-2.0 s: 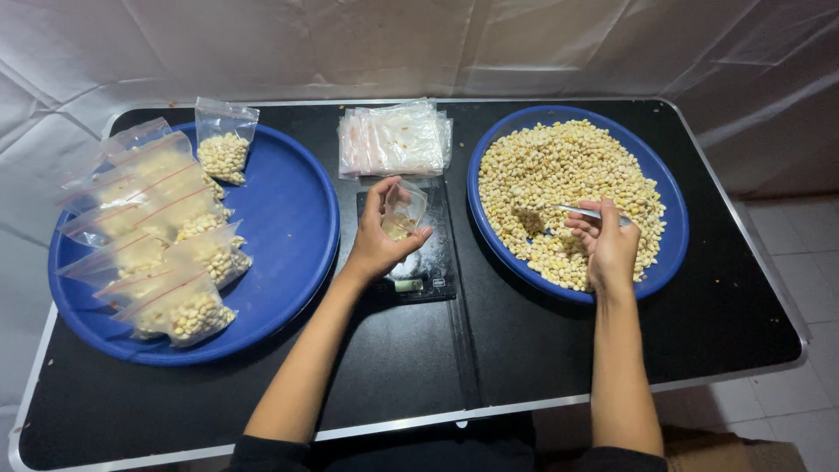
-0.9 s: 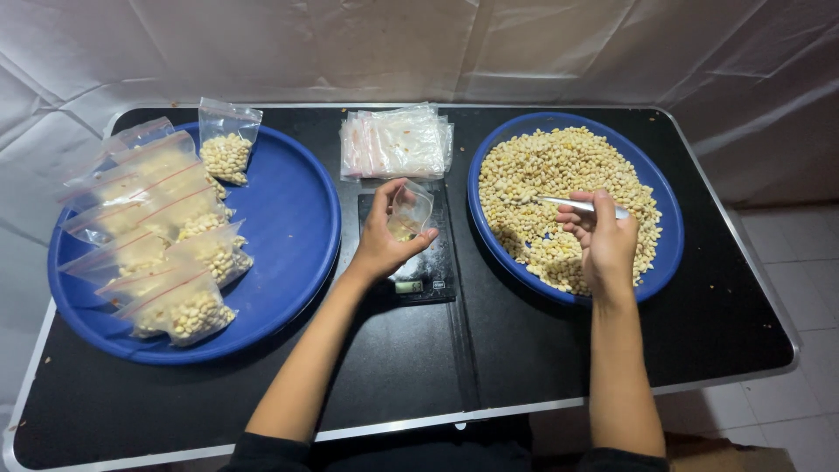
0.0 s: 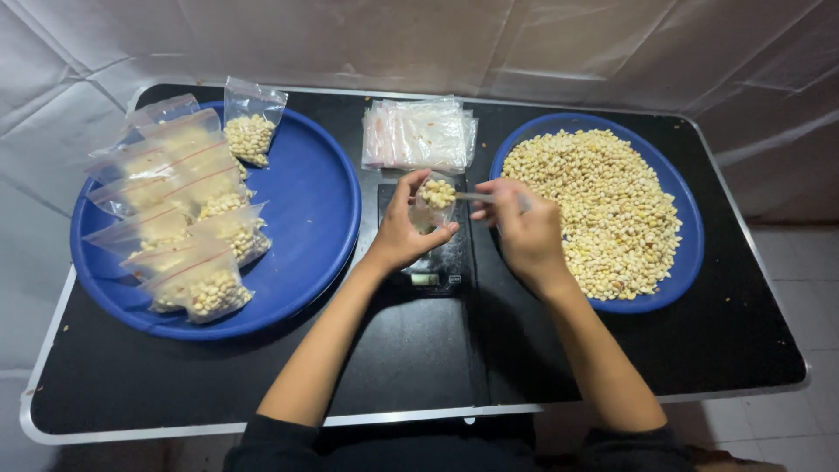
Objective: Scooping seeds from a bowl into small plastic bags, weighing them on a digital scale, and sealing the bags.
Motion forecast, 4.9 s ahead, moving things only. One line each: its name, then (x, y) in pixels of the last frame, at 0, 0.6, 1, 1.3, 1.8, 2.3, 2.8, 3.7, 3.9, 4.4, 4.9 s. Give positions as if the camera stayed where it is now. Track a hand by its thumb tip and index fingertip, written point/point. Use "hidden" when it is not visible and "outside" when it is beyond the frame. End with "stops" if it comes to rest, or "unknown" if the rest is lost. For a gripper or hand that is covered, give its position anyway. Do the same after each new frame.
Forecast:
metal spoon: (477, 197) (509, 195) (486, 205) (491, 204) (582, 201) (582, 208) (591, 210) (477, 208) (552, 181) (582, 201) (573, 202)
left hand: (456, 230)/(427, 171) (451, 229)/(421, 173) (450, 231)/(420, 174) (448, 230)/(419, 173) (419, 218)/(417, 175) (440, 242)/(413, 175) (440, 235)/(417, 178) (438, 235)/(415, 175) (429, 236)/(412, 173) (408, 221)/(409, 174) (414, 226)/(411, 177)
right hand: (490, 189)/(474, 190) (541, 193)/(515, 194) (516, 235)/(502, 216) (522, 227)/(499, 210) (610, 193)/(593, 199) (624, 200)/(593, 202) (637, 198)/(601, 201) (484, 220)/(475, 216) (591, 181)/(560, 182) (609, 188)/(589, 199) (609, 188)/(578, 196)

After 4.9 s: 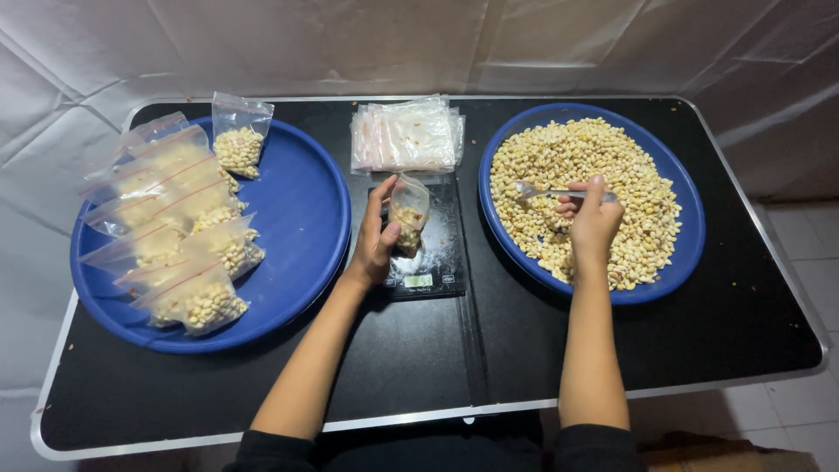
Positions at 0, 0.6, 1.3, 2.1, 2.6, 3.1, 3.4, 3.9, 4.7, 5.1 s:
metal spoon: (564, 193) (556, 186) (442, 216) (574, 186) (559, 192) (565, 192) (560, 190) (572, 190) (528, 147) (475, 162)
left hand: (398, 227)/(395, 178) (400, 230)/(390, 178) (395, 229)/(387, 176) (393, 228)/(386, 176) (388, 225)/(383, 176) (388, 226)/(383, 176) (388, 226)/(383, 177) (385, 223)/(381, 175) (378, 219)/(377, 173) (378, 219)/(377, 173)
right hand: (599, 176)/(568, 187) (608, 168)/(571, 176) (458, 221)/(444, 217) (594, 174)/(581, 185) (583, 174)/(563, 189) (609, 175)/(575, 186) (591, 174)/(568, 187) (617, 175)/(582, 184) (586, 96)/(538, 132) (509, 120)/(476, 153)

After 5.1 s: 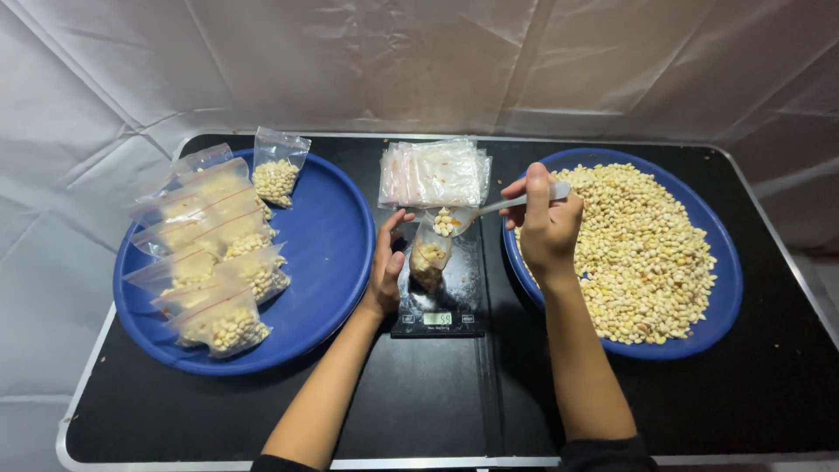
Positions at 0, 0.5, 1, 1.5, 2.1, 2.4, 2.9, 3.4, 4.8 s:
metal spoon: (499, 206) (499, 206) (492, 211) (495, 212) (616, 195) (653, 207) (581, 196) (483, 232) (626, 263)
left hand: (401, 254)/(403, 209) (401, 254)/(401, 207) (400, 254)/(401, 207) (401, 255)/(401, 208) (399, 257)/(404, 213) (400, 256)/(405, 213) (400, 256)/(405, 213) (402, 256)/(402, 210) (425, 222)/(437, 210)
right hand: (535, 167)/(501, 197) (530, 174)/(495, 202) (521, 183)/(490, 209) (525, 180)/(494, 209) (670, 152)/(634, 181) (695, 164)/(660, 196) (635, 163)/(601, 183) (500, 223)/(485, 233) (632, 255)/(630, 260)

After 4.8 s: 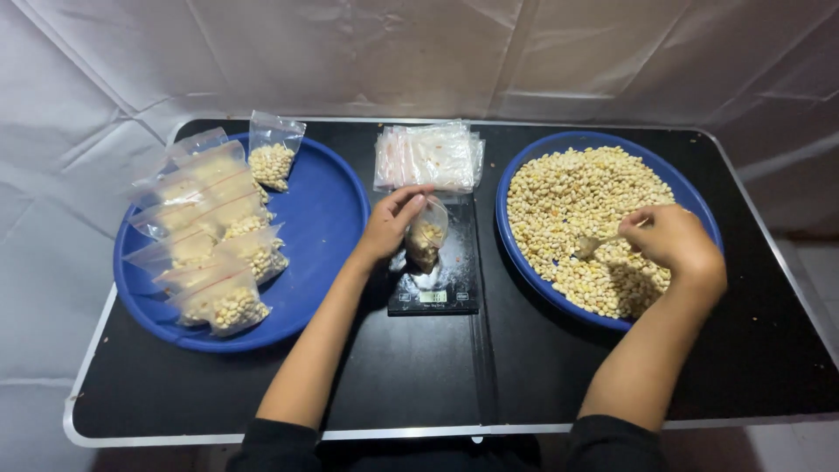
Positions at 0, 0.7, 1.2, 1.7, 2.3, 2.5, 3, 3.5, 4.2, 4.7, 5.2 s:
metal spoon: (616, 239) (598, 281) stops
small zip bag with seeds: (425, 235) (441, 248) (441, 260) (448, 268) (450, 268) (449, 267) (435, 251) (433, 254) (436, 259) stops
left hand: (422, 199)/(434, 188) (436, 209)/(438, 201) (420, 233)/(424, 235) (452, 259)/(451, 249) (447, 254)/(443, 250) (432, 255)/(428, 251) (413, 227)/(413, 229) (414, 240)/(412, 241) (432, 256)/(430, 252) (436, 258)/(434, 256) (428, 251)/(426, 249)
right hand: (622, 231)/(620, 236) (470, 263)/(473, 251) (479, 248)/(478, 247) (471, 250)/(472, 249) (471, 249)/(471, 248) (475, 247)/(476, 247) (469, 229)/(466, 230) (461, 238)/(462, 235) (440, 254)/(443, 252) (438, 257)/(440, 257) (450, 248)/(453, 248)

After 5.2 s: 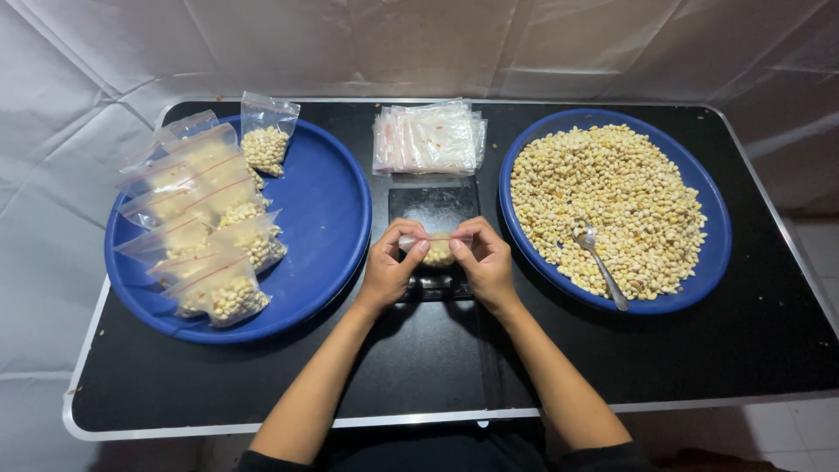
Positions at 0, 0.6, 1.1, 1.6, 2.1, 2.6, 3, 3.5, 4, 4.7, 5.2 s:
small zip bag with seeds: (438, 250) (437, 251) (435, 249) (436, 253) (436, 255) (439, 252) (439, 250) (351, 244) (262, 262) (279, 263) (269, 263)
left hand: (428, 242)/(426, 239) (433, 245)/(431, 244) (419, 238)/(416, 237) (435, 250)/(430, 246) (437, 251)/(435, 249) (422, 243)/(415, 243) (415, 235)/(410, 235) (319, 225)/(319, 228) (228, 257)/(221, 259) (288, 256)/(285, 262) (407, 172)/(394, 171)
right hand: (450, 238)/(453, 238) (446, 242)/(451, 244) (451, 238)/(453, 241) (443, 248)/(448, 245) (439, 250)/(442, 253) (464, 238)/(467, 244) (476, 230)/(477, 233) (477, 235)/(476, 233) (480, 235)/(477, 233) (474, 240)/(473, 237) (468, 243)/(468, 238)

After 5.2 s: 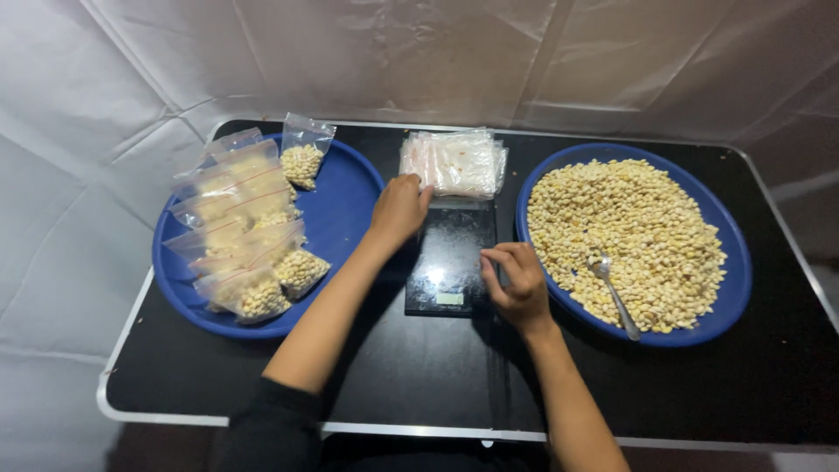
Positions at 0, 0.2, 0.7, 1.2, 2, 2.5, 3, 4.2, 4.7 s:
empty clear zip bag: hidden hidden (452, 162) (453, 164) (449, 162) (457, 176) (455, 246) (374, 229) (437, 174)
left hand: (430, 191)/(418, 190) (431, 176)/(414, 173) (440, 180)/(423, 176) (440, 184)/(421, 172) (423, 157)/(419, 161) (439, 168)/(440, 168) (460, 240)/(452, 234) (429, 265)/(407, 265) (481, 212)/(472, 208)
right hand: (484, 259)/(484, 254) (482, 259)/(482, 256) (478, 260)/(479, 257) (475, 259)/(476, 258) (472, 260)/(472, 257) (479, 254)/(480, 253) (496, 231)/(501, 220) (443, 210)/(443, 201) (480, 196)/(469, 198)

